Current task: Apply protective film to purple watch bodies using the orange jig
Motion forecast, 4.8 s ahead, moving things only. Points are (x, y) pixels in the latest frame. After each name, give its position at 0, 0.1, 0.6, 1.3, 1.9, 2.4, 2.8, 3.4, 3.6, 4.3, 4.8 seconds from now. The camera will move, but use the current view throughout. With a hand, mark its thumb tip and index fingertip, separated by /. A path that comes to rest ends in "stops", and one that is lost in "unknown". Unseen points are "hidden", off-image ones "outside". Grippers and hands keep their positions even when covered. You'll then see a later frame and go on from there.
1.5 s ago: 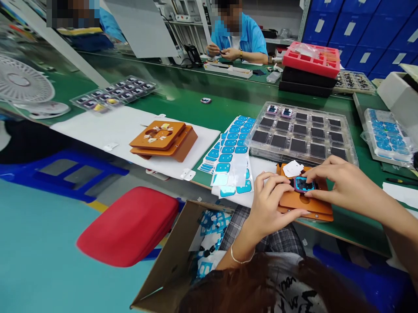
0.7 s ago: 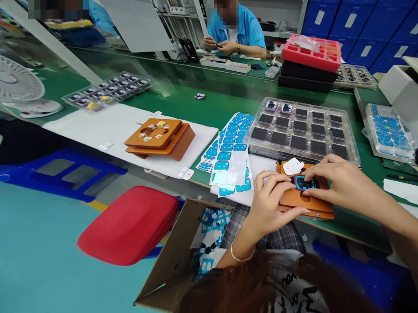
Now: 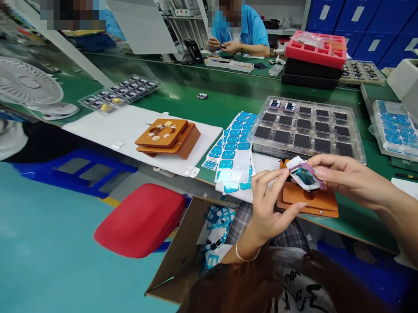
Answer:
purple watch body: (305, 177) (303, 179) (303, 184) (310, 180) (309, 182) (311, 183) (310, 185) (310, 189) (310, 190) (305, 186) (281, 223)
left hand: (305, 204)/(291, 172) (306, 205)/(292, 172) (304, 204)/(292, 176) (293, 192)/(291, 182) (291, 190)/(292, 185) (290, 190)/(290, 189) (260, 184)/(260, 185) (261, 182)/(263, 182) (263, 186)/(266, 190) (305, 221)/(284, 186) (297, 268)/(270, 207)
right hand: (310, 173)/(300, 174) (309, 174)/(297, 176) (305, 178)/(288, 181) (311, 186)/(307, 179) (309, 187)/(307, 181) (311, 187)/(304, 179) (282, 183)/(266, 162) (277, 191)/(259, 174) (301, 172)/(283, 157) (304, 201)/(305, 186) (286, 218)/(276, 211)

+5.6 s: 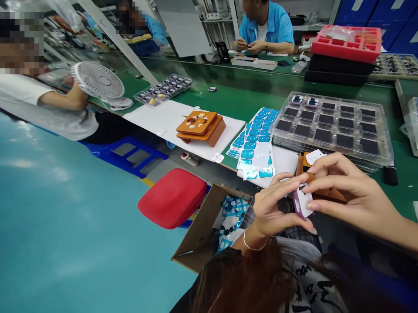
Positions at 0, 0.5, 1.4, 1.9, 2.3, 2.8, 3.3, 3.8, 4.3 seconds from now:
purple watch body: (302, 202) (308, 201) (305, 193) (298, 191) (289, 182) (286, 180) (269, 161) (248, 104) (263, 99)
white film backing piece: (305, 202) (312, 200) (319, 202) (336, 158) (313, 156) (315, 159) hidden hidden hidden
small stack of white backing pieces: (315, 156) (315, 156) (315, 156) (315, 156) (311, 158) (312, 160) (311, 160) (314, 164) (315, 165)
left hand: (315, 239)/(300, 183) (320, 233)/(306, 184) (315, 229)/(300, 178) (289, 207)/(296, 170) (275, 187)/(291, 165) (269, 178)/(291, 166) (268, 167)/(266, 152) (256, 96)/(254, 98) (266, 99)/(263, 93)
right hand: (308, 205)/(303, 197) (309, 200)/(312, 195) (320, 197)/(325, 201) (338, 155)/(350, 150) (316, 156)/(311, 158) (315, 164)/(314, 165) (315, 161)/(313, 166) (314, 160)/(307, 164) (318, 160)/(310, 168)

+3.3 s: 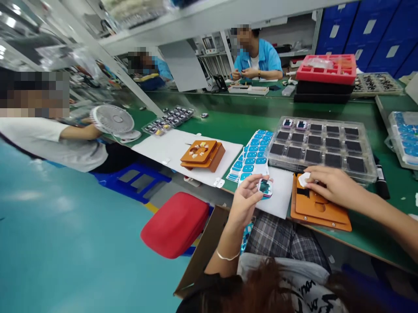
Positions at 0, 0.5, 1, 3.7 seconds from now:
purple watch body: (265, 186) (244, 128) (257, 122) (245, 119)
left hand: (263, 193)/(262, 176) (250, 122)/(249, 123) (260, 122)/(257, 117) (213, 218)/(209, 219)

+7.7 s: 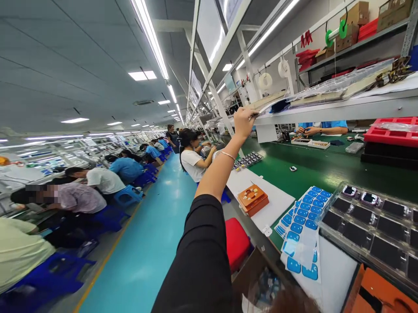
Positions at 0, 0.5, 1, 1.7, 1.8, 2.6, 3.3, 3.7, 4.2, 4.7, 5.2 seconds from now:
blue strip of white protective films: (269, 105) (364, 246) (360, 246) outside (413, 255) (413, 259) (404, 251) (361, 247) (379, 241) stops
black and white protective film piece: hidden (328, 247) (316, 253) (361, 275) (358, 273) (358, 276) (378, 280) (391, 267) (386, 302) outside outside
left hand: (256, 115)/(259, 114) (312, 243)/(325, 251) (314, 256)/(302, 228) (370, 306)/(353, 269) (365, 296)/(351, 269) (358, 290)/(358, 282) (361, 293)/(364, 287) (343, 262)/(340, 253) (351, 272)/(350, 263) outside outside

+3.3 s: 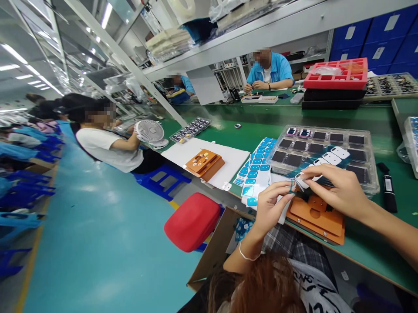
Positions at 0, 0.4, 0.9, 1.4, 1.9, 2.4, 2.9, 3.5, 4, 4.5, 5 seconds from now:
purple watch body: (305, 133) (305, 133) (305, 133) (305, 133) (305, 133) (305, 133) (305, 133) (305, 133) (310, 148) (316, 168) (325, 196)
blue strip of white protective films: (323, 163) (298, 172) (309, 164) stops
black and white protective film piece: (302, 180) (311, 169) (309, 195) (316, 197) (317, 197) (318, 201) (320, 202) (321, 208) (320, 207) stops
left hand: (294, 195)/(296, 191) (283, 182)/(281, 177) (289, 186)/(288, 180) (313, 214)/(315, 209) (306, 211)/(313, 203) (306, 210)/(311, 205) (323, 234)/(320, 208) (324, 235)/(317, 214) unknown
right hand: (308, 179)/(302, 176) (315, 169)/(315, 160) (318, 189)/(308, 178) (322, 198)/(320, 196) (321, 197)/(317, 195) (319, 192)/(322, 200) (320, 190)/(321, 195) (302, 141)/(303, 135) unknown

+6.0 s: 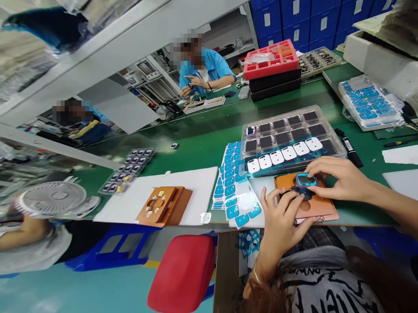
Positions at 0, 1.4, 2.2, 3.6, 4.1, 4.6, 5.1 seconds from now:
purple watch body: (306, 180) (303, 194) (301, 192) (301, 192) (313, 196) stops
black and white protective film piece: (304, 194) hidden hidden hidden (313, 198) hidden hidden
left hand: (314, 217)/(304, 197) (313, 222)/(303, 198) (292, 206)/(289, 197) (293, 209)/(290, 195) (313, 206)/(304, 189) (318, 213)/(298, 183) (318, 209)/(316, 192)
right hand: (310, 186)/(311, 180) (305, 200)/(302, 191) (302, 197)/(300, 190) (302, 199)/(300, 191) (317, 189)/(311, 189) (314, 192)/(311, 187) (318, 200)/(313, 187)

